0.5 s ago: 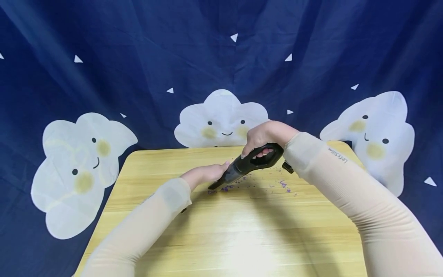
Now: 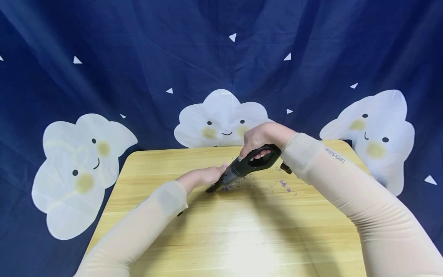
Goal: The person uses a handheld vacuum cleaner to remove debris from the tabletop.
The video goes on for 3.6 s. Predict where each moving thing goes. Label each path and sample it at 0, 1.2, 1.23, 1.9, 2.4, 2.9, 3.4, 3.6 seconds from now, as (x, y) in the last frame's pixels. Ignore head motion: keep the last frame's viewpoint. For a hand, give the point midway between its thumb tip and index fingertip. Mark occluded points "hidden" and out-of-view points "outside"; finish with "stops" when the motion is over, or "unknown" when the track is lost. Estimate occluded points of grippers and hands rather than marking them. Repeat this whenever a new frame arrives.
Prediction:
black handheld vacuum cleaner: (240, 168) (243, 164) (244, 163) (249, 165) (250, 165) (247, 163) (248, 160) (250, 159)
left hand: (227, 170) (230, 164) (230, 164) (236, 167) (238, 168) (233, 164) (236, 160) (238, 159)
right hand: (246, 160) (249, 157) (249, 157) (256, 158) (257, 157) (254, 157) (255, 154) (257, 153)

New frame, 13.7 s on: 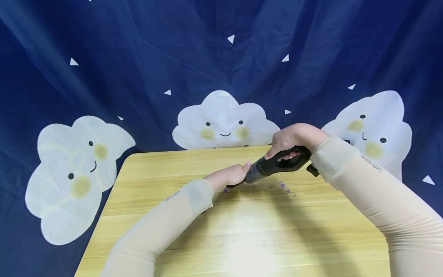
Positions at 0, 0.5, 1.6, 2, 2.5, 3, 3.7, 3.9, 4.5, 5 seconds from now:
black handheld vacuum cleaner: (265, 166) (263, 168) (259, 168) (260, 168) (264, 166) (265, 164) (266, 162) (266, 161) (268, 160) (269, 157)
left hand: (247, 171) (245, 172) (241, 174) (243, 175) (248, 173) (249, 168) (250, 165) (251, 164) (253, 163) (254, 159)
right hand: (273, 160) (270, 161) (266, 162) (268, 161) (273, 159) (274, 158) (274, 157) (275, 156) (276, 153) (277, 151)

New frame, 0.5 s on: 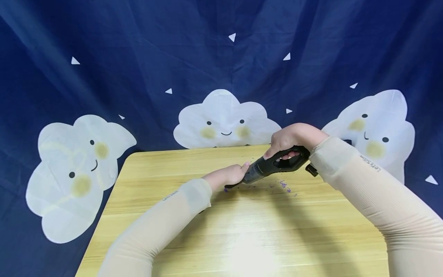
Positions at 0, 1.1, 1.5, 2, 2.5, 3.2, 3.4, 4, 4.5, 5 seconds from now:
black handheld vacuum cleaner: (264, 167) (260, 167) (261, 167) (265, 165) (267, 163) (267, 161) (268, 160) (269, 159) (270, 156) (271, 155)
left hand: (246, 171) (242, 174) (244, 174) (249, 172) (250, 168) (252, 164) (252, 163) (254, 163) (256, 158) (256, 157)
right hand: (272, 160) (267, 161) (269, 160) (274, 159) (276, 157) (276, 156) (276, 155) (277, 152) (278, 150) (278, 149)

